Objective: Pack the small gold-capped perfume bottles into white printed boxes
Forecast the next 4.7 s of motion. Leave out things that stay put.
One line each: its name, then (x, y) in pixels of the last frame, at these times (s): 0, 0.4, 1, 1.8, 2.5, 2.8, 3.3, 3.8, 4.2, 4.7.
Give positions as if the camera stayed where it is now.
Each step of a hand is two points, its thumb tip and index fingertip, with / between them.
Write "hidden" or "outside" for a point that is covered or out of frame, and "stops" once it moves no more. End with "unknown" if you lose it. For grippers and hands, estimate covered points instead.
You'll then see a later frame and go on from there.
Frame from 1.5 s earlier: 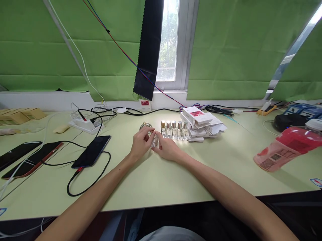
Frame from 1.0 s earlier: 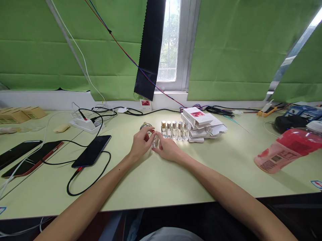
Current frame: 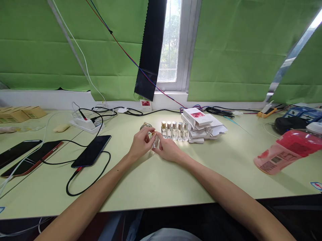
gold perfume cap: hidden hidden hidden hidden (146, 142) (146, 142) (146, 142) (146, 141) (147, 139) (147, 135)
left hand: (155, 135)/(156, 131) (156, 136)/(155, 129) (147, 134)/(148, 135) (145, 138)/(145, 141) (144, 137)/(144, 140) (144, 138)/(143, 141) (144, 139)/(142, 143) (144, 140)/(143, 142) (146, 139)/(145, 141) (149, 135)/(149, 134)

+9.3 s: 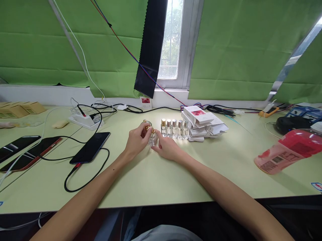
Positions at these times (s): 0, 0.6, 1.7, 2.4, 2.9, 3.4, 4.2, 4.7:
left hand: (152, 129)/(151, 129) (152, 129)/(151, 129) (153, 129)/(151, 129) (153, 129)/(152, 130) (153, 131)/(151, 128) (149, 126)/(146, 124) (149, 127)/(148, 124) (152, 128)/(153, 123)

